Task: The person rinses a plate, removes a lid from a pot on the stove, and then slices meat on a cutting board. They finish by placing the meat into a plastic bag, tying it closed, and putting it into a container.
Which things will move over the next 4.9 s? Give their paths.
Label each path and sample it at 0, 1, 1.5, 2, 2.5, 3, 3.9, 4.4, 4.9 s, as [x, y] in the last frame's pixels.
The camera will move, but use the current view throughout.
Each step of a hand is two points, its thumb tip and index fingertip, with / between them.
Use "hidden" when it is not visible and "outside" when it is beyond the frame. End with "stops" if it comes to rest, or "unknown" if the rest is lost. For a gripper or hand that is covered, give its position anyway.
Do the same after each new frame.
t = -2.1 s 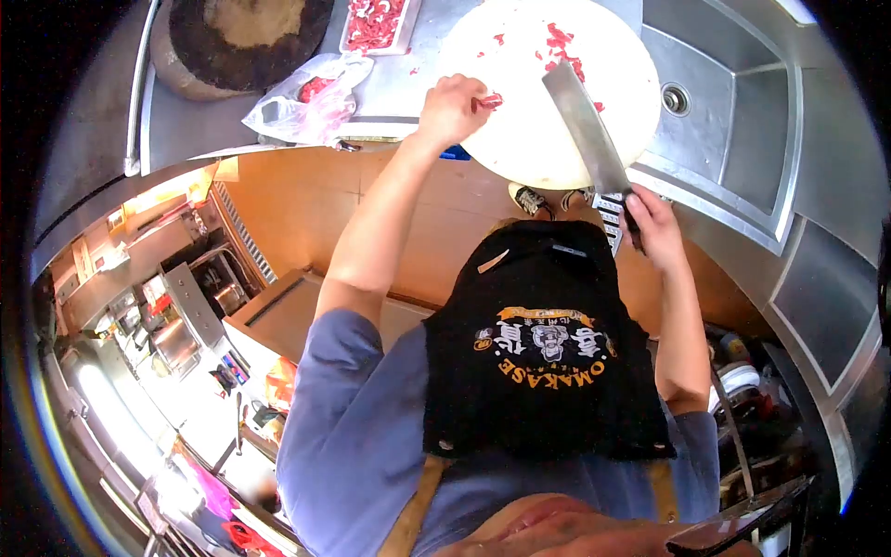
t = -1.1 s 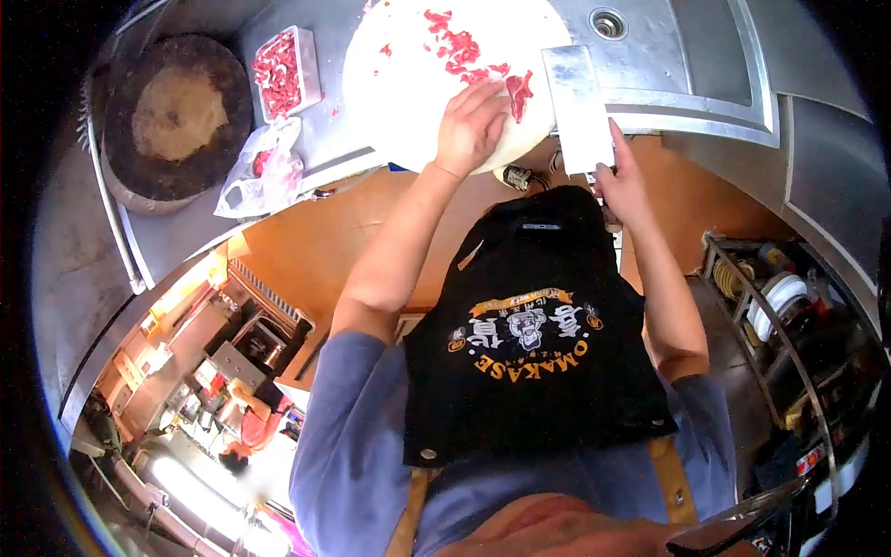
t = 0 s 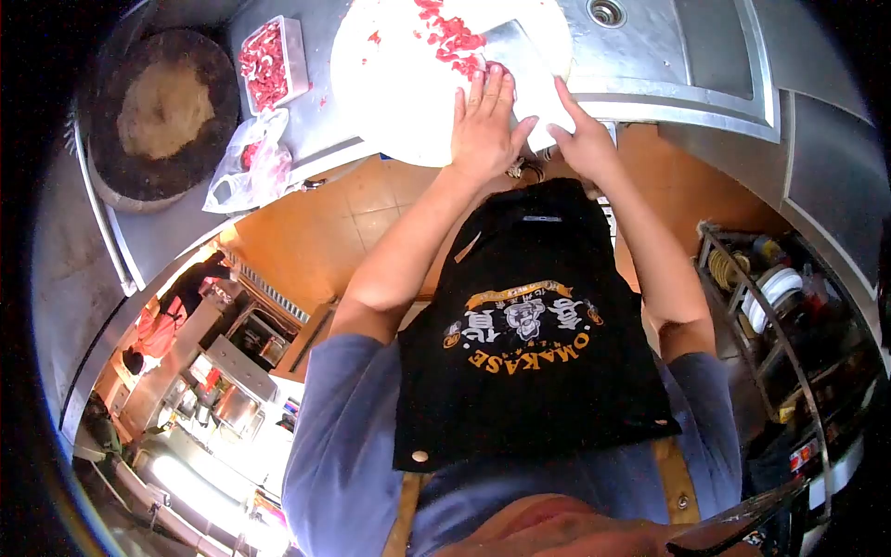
steel cleaver with black handle: [532, 86] [570, 128] [535, 118] [536, 136] [512, 121] [504, 119] [516, 144] [458, 125] [439, 109]
small piece of raw meat: hidden [504, 102] [491, 104] [478, 106] [465, 109] hidden hidden hidden hidden
left hand: [535, 120]/[505, 74] [483, 129]/[489, 101] [504, 126]/[490, 83] [494, 129]/[481, 90] [447, 127]/[458, 111] [479, 148]/[465, 108] [479, 159]/[455, 119] [426, 117]/[420, 106] [427, 112]/[422, 109]
right hand: [549, 127]/[559, 80] [587, 167]/[595, 117] [560, 160]/[569, 111] [562, 174]/[567, 125] [543, 155]/[545, 104] [528, 152]/[530, 105] [550, 177]/[542, 129] [517, 158]/[479, 107] [496, 140]/[461, 89]

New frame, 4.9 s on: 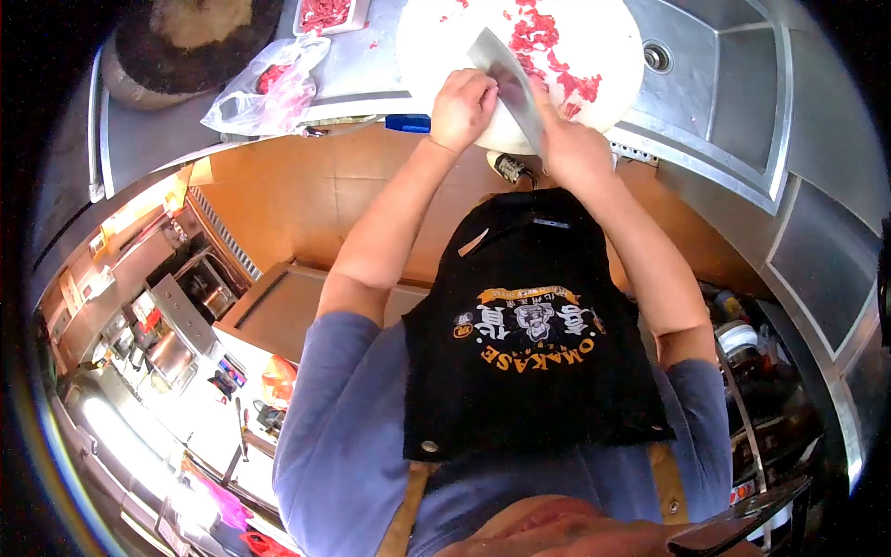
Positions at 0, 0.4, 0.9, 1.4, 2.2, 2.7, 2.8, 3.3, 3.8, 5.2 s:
steel cleaver with black handle: [512, 92] [553, 120] [633, 127] [564, 144] [552, 143] [566, 163] [587, 164] [616, 135] [573, 103] [529, 76]
small piece of raw meat: hidden [489, 88] [529, 107] hidden hidden [511, 111] [509, 112] hidden hidden hidden
bunch of thin meat slices: [537, 36] [537, 36] [537, 36] [537, 36] [537, 36] [537, 36] [537, 36] [559, 36] [553, 49] hidden
left hand: [495, 90]/[492, 85] [483, 93]/[482, 83] [527, 101]/[523, 92] [521, 141]/[529, 106] [511, 160]/[517, 116] [488, 132]/[495, 121] [482, 135]/[483, 124] [538, 17]/[534, 15] [574, 75]/[547, 33] [461, 17]/[456, 7]
right hand: [555, 140]/[542, 82] [598, 169]/[582, 115] [626, 171]/[652, 136] [571, 184]/[591, 138] [562, 176]/[572, 130] [594, 201]/[595, 154] [614, 204]/[614, 158] [616, 171]/[647, 131] [568, 154]/[601, 113] [557, 145]/[565, 105]

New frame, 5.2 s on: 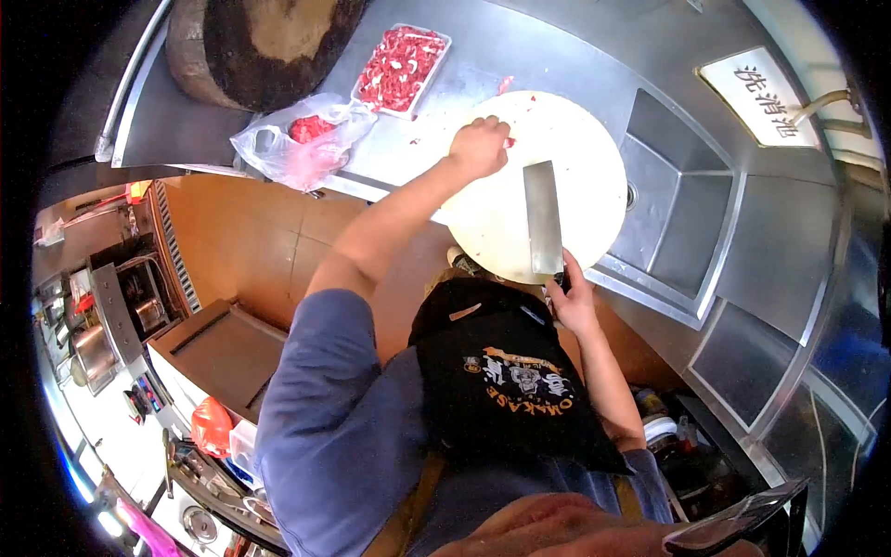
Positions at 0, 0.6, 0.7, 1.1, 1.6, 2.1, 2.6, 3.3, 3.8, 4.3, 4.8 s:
steel cleaver with black handle: [543, 223] [539, 218] [546, 225] [542, 213] [622, 151] [593, 159] [567, 167] stops
small fatty meat scrap: [505, 85] [479, 101] [474, 104] [449, 120] hidden hidden hidden hidden hidden hidden hidden
clear plastic meat bag: hidden hidden hidden hidden hidden hidden hidden [206, 459] [206, 459] [199, 440] [192, 431]
left hand: [501, 149]/[499, 138] [520, 78]/[498, 76] [517, 89]/[495, 86] [450, 115]/[445, 120] [426, 437]/[432, 434] outside [432, 456]/[438, 452] [317, 496]/[324, 494] [277, 490]/[275, 492] [204, 438]/[205, 442] [194, 424]/[193, 431]
right hand: [548, 281]/[560, 250] [565, 285]/[558, 252] [573, 290]/[566, 258] [579, 266]/[571, 233] [610, 200]/[620, 168] [479, 199]/[474, 169] [414, 199]/[414, 198] [277, 296]/[281, 292] [265, 379]/[265, 374] [200, 424]/[201, 423] [194, 423]/[192, 421]

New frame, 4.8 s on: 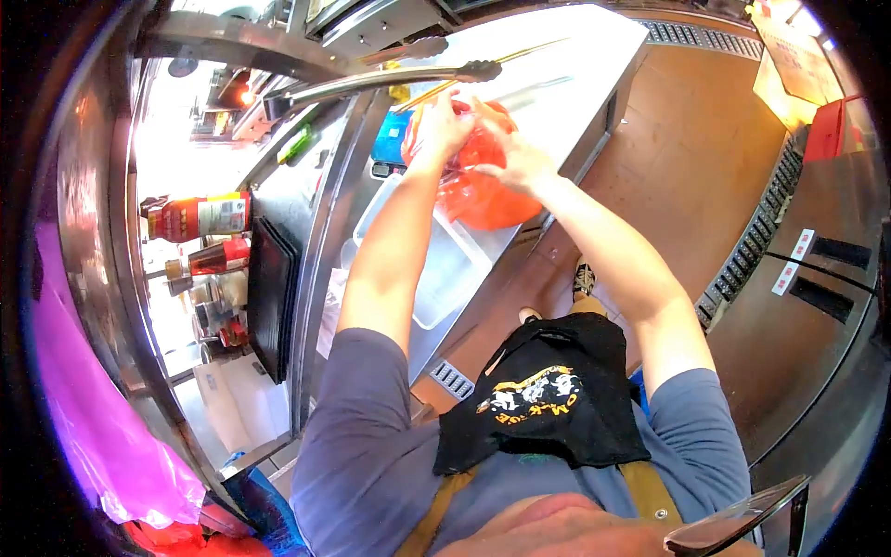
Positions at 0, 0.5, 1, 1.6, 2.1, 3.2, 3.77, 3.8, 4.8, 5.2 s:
steel cleaver with black handle: outside outside outside outside outside outside [595, 556] [595, 556] outside outside
clear plastic meat bag: [466, 123] [458, 139] [466, 140] [435, 193] [454, 179] [589, 514] outside outside outside outside
long slab of raw meat: hidden [465, 143] [468, 145] [442, 196] [461, 187] [597, 452] [592, 539] [590, 541] [597, 548] [596, 548]
left hand: [476, 114]/[457, 96] [431, 123]/[441, 126] [435, 128]/[442, 122] [399, 204]/[419, 182] [425, 175]/[430, 163] [607, 504]/[609, 503] outside outside outside outside
right hand: [492, 157]/[492, 139] [520, 142]/[521, 139] [524, 147]/[521, 142] [516, 147]/[516, 140] [468, 218]/[473, 165] [574, 532]/[579, 528] outside [567, 556]/outside outside outside

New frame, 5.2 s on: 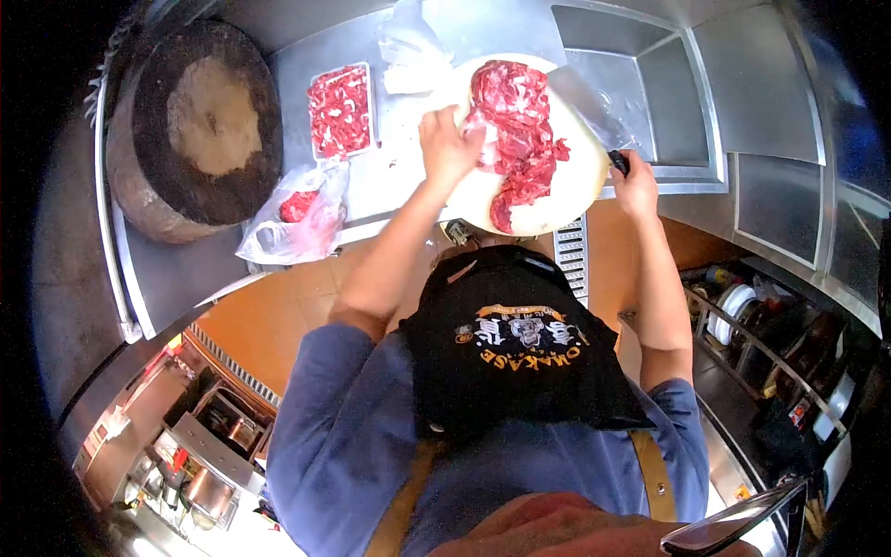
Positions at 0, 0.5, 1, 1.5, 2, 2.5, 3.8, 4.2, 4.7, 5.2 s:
steel cleaver with black handle: [589, 114] [631, 116] [668, 111] [666, 106] [651, 137] [664, 147] [656, 123] [579, 152] [557, 150] [540, 137]
long slab of raw meat: [514, 136] [513, 134] [620, 60] [565, 87] [432, 140] [445, 131] [492, 153] [488, 162] [479, 163] [476, 162]
left hand: [482, 131]/[458, 106] [544, 190]/[532, 164] outside [292, 176]/[301, 108] [366, 192]/[340, 196] [565, 112]/[561, 97] [521, 149]/[499, 125] [524, 161]/[514, 141] [524, 157]/[521, 144] [520, 155]/[516, 142]
right hand: [615, 170]/[623, 155] [631, 168]/[629, 159] [661, 160]/[656, 151] [661, 151]/[655, 144] [660, 182]/[650, 161] [666, 199]/[660, 182] [662, 173]/[656, 157] [601, 193]/[594, 176] [582, 190]/[576, 174] [562, 174]/[559, 164]

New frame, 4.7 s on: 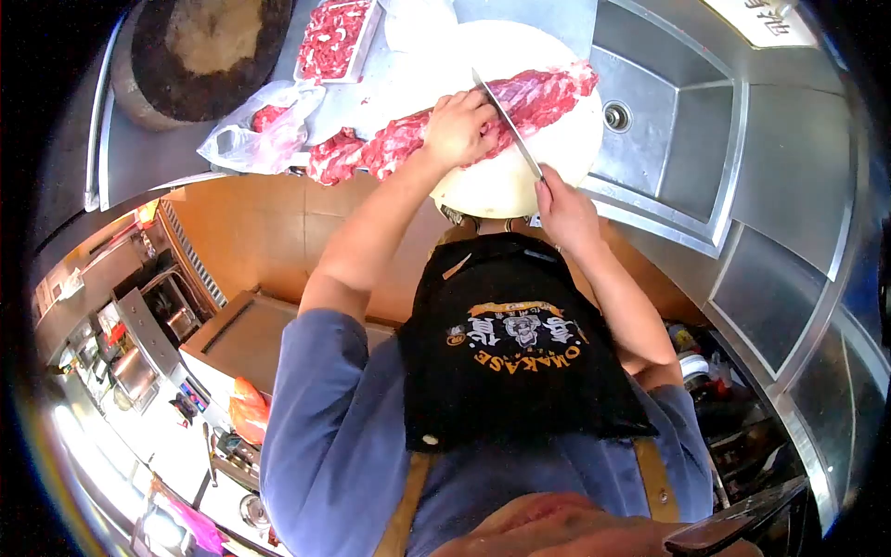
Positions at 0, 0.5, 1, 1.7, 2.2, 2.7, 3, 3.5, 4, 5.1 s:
steel cleaver with black handle: [510, 128] [498, 110] [540, 171] [559, 182] [559, 182] [557, 177] [488, 103] [490, 103] [491, 102] [579, 175]
long slab of raw meat: [452, 125] [450, 124] [451, 126] [377, 121] [470, 84] [449, 105] [431, 108] [426, 111] [428, 113] [482, 128]
left hand: [491, 132]/[494, 118] [490, 128]/[490, 114] [467, 141]/[439, 113] [364, 141]/[343, 63] [469, 104]/[442, 82] [435, 119]/[414, 104] [420, 106]/[404, 94] [458, 110]/[431, 86] [453, 111]/[429, 86] [478, 117]/[458, 80]
right hand: [539, 186]/[541, 168] [525, 162]/[529, 152] [585, 248]/[587, 236] [588, 236]/[580, 227] [587, 237]/[579, 238] [588, 236]/[585, 225] [529, 161]/[529, 145] [529, 157]/[535, 140] [519, 145]/[529, 135] [598, 232]/[596, 225]

